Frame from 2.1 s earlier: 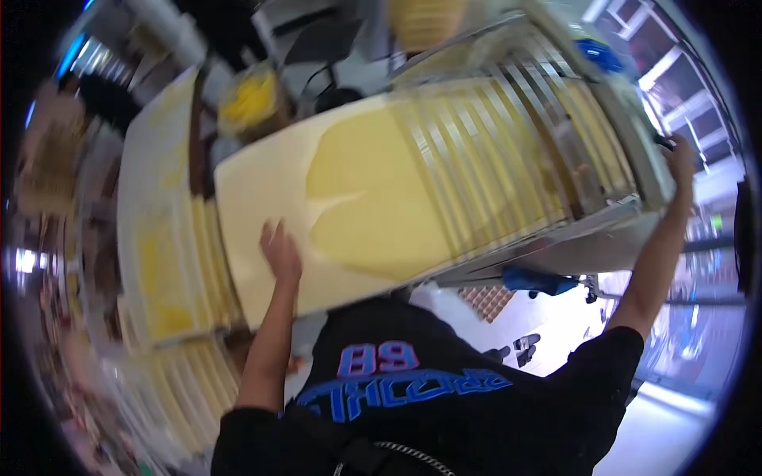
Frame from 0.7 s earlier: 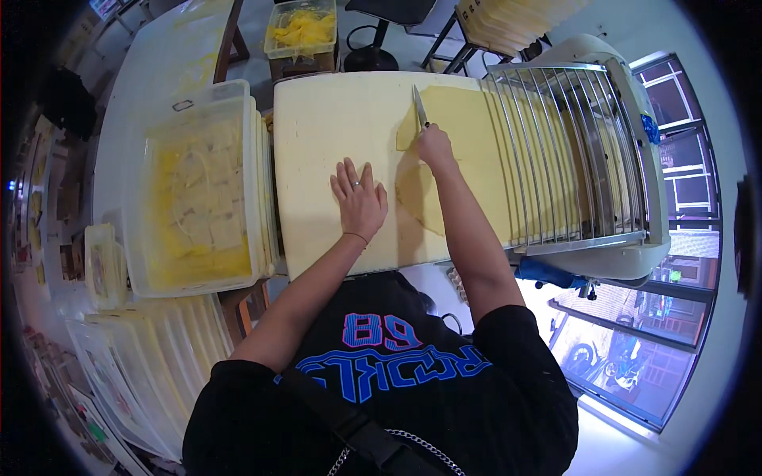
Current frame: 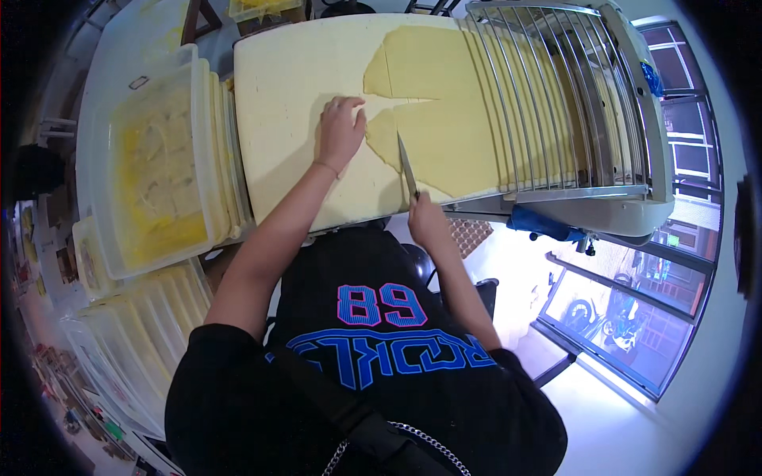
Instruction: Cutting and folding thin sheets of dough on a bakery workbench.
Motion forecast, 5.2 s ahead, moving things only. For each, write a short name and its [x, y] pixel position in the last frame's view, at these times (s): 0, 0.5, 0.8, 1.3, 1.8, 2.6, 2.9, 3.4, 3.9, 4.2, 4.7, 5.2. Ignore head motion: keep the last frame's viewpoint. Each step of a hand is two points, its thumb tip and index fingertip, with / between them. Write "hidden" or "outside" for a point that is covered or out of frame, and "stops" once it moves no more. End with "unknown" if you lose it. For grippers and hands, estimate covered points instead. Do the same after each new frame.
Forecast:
black-handled knife: [408, 173] [444, 193] [366, 171] [306, 167] [332, 126] stops
small dough piece: [381, 133] [357, 114] [324, 148] [312, 154] [166, 200] [182, 195] [182, 202] [188, 204] [209, 216] [210, 217] [197, 226] [197, 226]
triangular dough piece: hidden hidden hidden [333, 141] [333, 141] [333, 141] [333, 141] [333, 141] [333, 141] [333, 141] [344, 132] [186, 186]
left hand: [363, 115]/[362, 104] [361, 124]/[355, 121] [315, 153]/[310, 145] [315, 157]/[307, 150] [175, 202]/[166, 195] [180, 198]/[175, 179] [178, 205]/[174, 187] [194, 215]/[185, 190] [213, 229]/[202, 210] [213, 225]/[202, 223] [192, 212]/[188, 206] [198, 194]/[199, 173]
right hand: [412, 203]/[419, 205] [436, 224]/[439, 228] [382, 194]/[391, 197] [359, 179]/[370, 179] [354, 140]/[370, 115] [345, 136]/[350, 114] [345, 136]/[348, 115] [347, 137]/[349, 115] [349, 137]/[351, 115] [350, 137]/[352, 116] [349, 132]/[352, 127] [340, 128]/[342, 115]

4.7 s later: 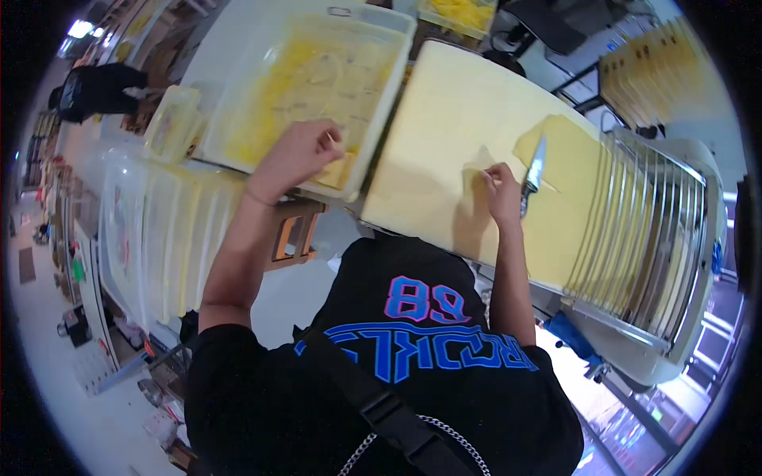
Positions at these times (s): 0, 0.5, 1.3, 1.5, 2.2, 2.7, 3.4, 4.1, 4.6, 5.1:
black-handled knife: [533, 174] [533, 174] [540, 175] [556, 179] [595, 174] [598, 197] [471, 179] [522, 156] [522, 156] [530, 155]
triangular dough piece: [486, 176] [361, 133] [309, 162] [295, 164] stops
small dough piece: hidden hidden hidden hidden [524, 136] [483, 149] [436, 176] [263, 151] stops
small dough piece: hidden hidden hidden hidden hidden hidden [463, 174] [463, 174] [450, 159] [274, 117]
left hand: [336, 156]/[334, 148] [360, 146]/[368, 129] [294, 167]/[301, 152] [285, 162]/[293, 153] [531, 130]/[529, 118] [481, 149]/[476, 140] [425, 186]/[425, 175] [261, 153]/[265, 142] [321, 136]/[322, 102] [266, 125]/[265, 107]
right hand: [485, 178]/[489, 175] [488, 172]/[493, 163] [525, 208]/[537, 201] [532, 208]/[535, 206] [552, 208]/[549, 207] [540, 228]/[538, 227] [462, 225]/[468, 226] [467, 177]/[474, 159] [467, 158]/[465, 151] [512, 185]/[518, 177]

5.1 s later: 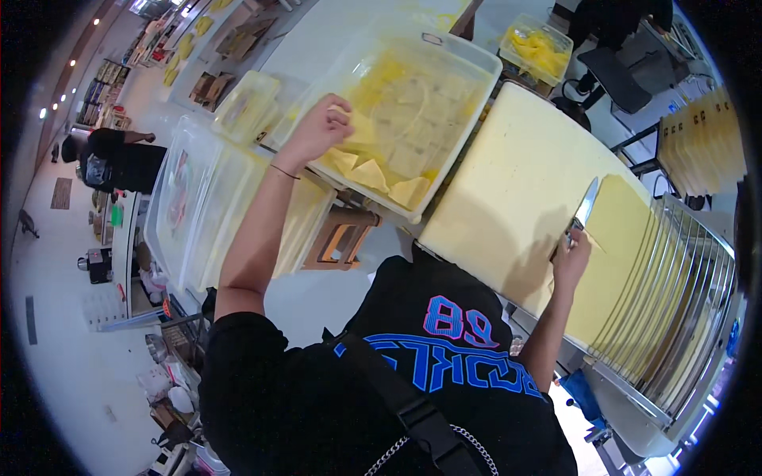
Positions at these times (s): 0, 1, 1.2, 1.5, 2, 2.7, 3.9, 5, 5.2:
black-handled knife: [583, 211] [581, 213] [581, 213] [580, 213] [613, 236] [627, 193] [593, 249] [528, 207] [583, 215]
small dough piece: [358, 126] [323, 149] [327, 147] [325, 146] [322, 145] stops
square dough piece: hidden hidden hidden hidden hidden hidden [502, 200] [499, 205] [465, 185]
left hand: [350, 132]/[352, 115] [317, 144]/[318, 138] [317, 141]/[316, 142] [314, 138]/[313, 135] [376, 129]/[381, 110] [602, 181]/[604, 173] [505, 204]/[511, 191] [497, 212]/[498, 205] [465, 187]/[465, 171]
right hand: [562, 237]/[569, 230] [562, 238]/[581, 236] [562, 239]/[582, 234] [564, 239]/[566, 242] [595, 259]/[593, 260] [608, 212]/[607, 215] [563, 284]/[562, 290] [519, 249]/[522, 252] [561, 242]/[581, 238]

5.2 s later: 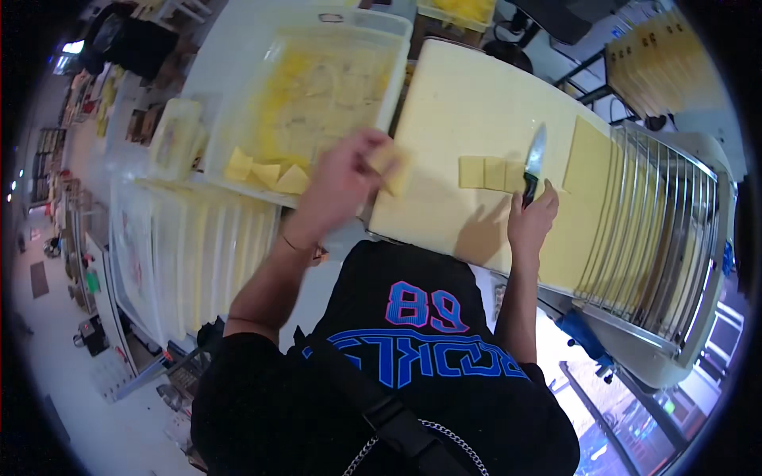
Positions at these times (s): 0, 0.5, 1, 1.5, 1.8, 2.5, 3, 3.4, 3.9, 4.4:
square dough piece: [391, 169] [349, 140] [347, 144] stops
square dough piece: [472, 173] [472, 173] [401, 133] [365, 100] [362, 103] [355, 115] stops
square dough piece: [495, 174] [492, 172] [489, 170] [487, 169] [489, 169] [350, 50] [374, 72] [374, 81] [370, 82] [366, 83]
square dough piece: [516, 177] [516, 177] [516, 177] [516, 177] [516, 177] [516, 177] [510, 166] [511, 173] [403, 60] [382, 43]
left hand: [391, 170]/[387, 152] [351, 151]/[347, 133] [384, 130]/[378, 105] [367, 110]/[366, 93] [368, 118]/[365, 92] [365, 67]/[358, 69] [381, 81]/[369, 74] [380, 83]/[379, 65] [409, 76]/[404, 74] [389, 57]/[379, 57]
right hand: [518, 193]/[539, 183] [465, 175]/[472, 157] [439, 136]/[443, 123] [487, 173]/[492, 158] [491, 168]/[493, 160] [502, 141]/[506, 131] [508, 175]/[513, 164] [513, 174]/[516, 167] [507, 133]/[520, 126] [515, 201]/[534, 198]

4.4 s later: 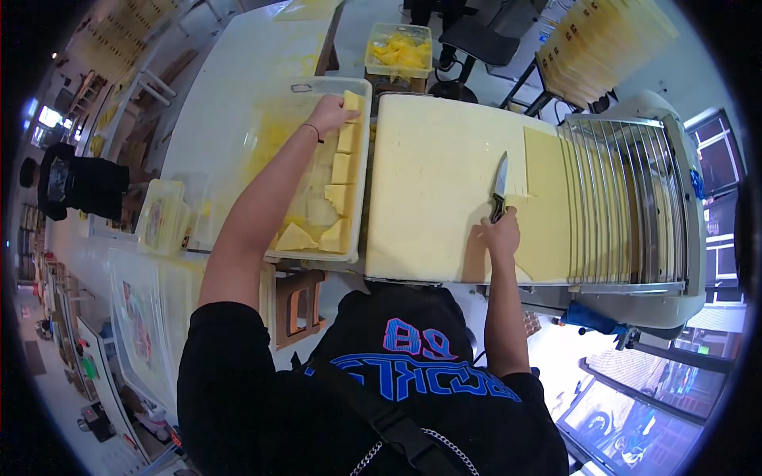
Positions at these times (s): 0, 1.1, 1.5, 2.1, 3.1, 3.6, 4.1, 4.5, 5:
black-handled knife: [500, 188] [527, 201] [514, 303] [468, 203] [492, 188] [501, 203] stops
square dough piece: hidden hidden [515, 207] [417, 221] [415, 242] [312, 194] [317, 199] [309, 205] [309, 205]
square dough piece: hidden hidden hidden hidden [443, 208] [443, 208] [445, 196] [403, 202] [313, 167]
left hand: [358, 116]/[349, 117] [509, 202]/[508, 191] [511, 208]/[509, 199] [410, 219]/[407, 210] [408, 242]/[403, 229] [312, 200]/[308, 177] [312, 195]/[302, 168] [383, 200]/[376, 178] [315, 173]/[316, 158]
right hand: [491, 220]/[507, 213] [519, 232]/[521, 238] [512, 334]/[515, 334] [475, 246]/[481, 248] [469, 221]/[481, 200] [431, 215]/[430, 199] [437, 210]/[438, 201] [421, 194]/[421, 185] [461, 200]/[465, 184]

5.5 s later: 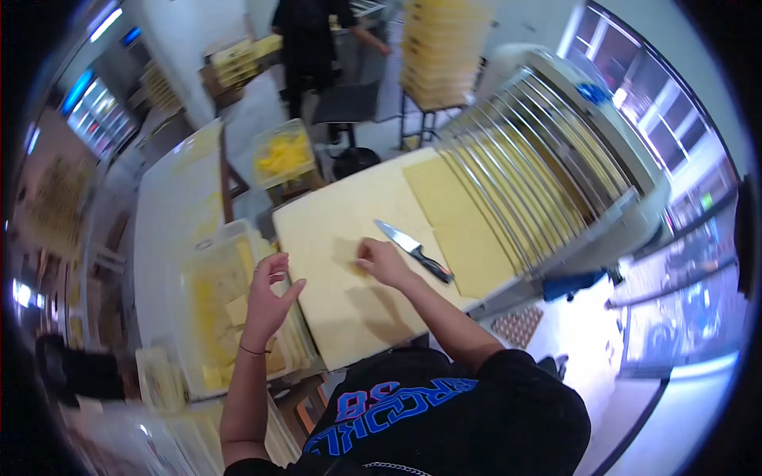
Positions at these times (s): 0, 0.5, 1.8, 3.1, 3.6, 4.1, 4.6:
black-handled knife: [413, 249] [413, 249] [413, 249] [430, 175] [426, 170] [450, 221] [469, 228]
square dough piece: [361, 252] [324, 260] [233, 280] stops
long dough strip: hidden hidden hidden [430, 187] [430, 187] [431, 187] [404, 222]
left hand: [294, 286]/[282, 260] [318, 257]/[318, 245] [237, 281]/[236, 271] [395, 185]/[395, 175] [414, 179]/[409, 168] [419, 179]/[415, 172] [390, 223]/[390, 213]
right hand: [361, 265]/[363, 259] [399, 276]/[408, 257] [419, 282]/[426, 262] [439, 197]/[442, 199] [435, 190]/[436, 191] [462, 249]/[466, 251] [480, 250]/[478, 253]

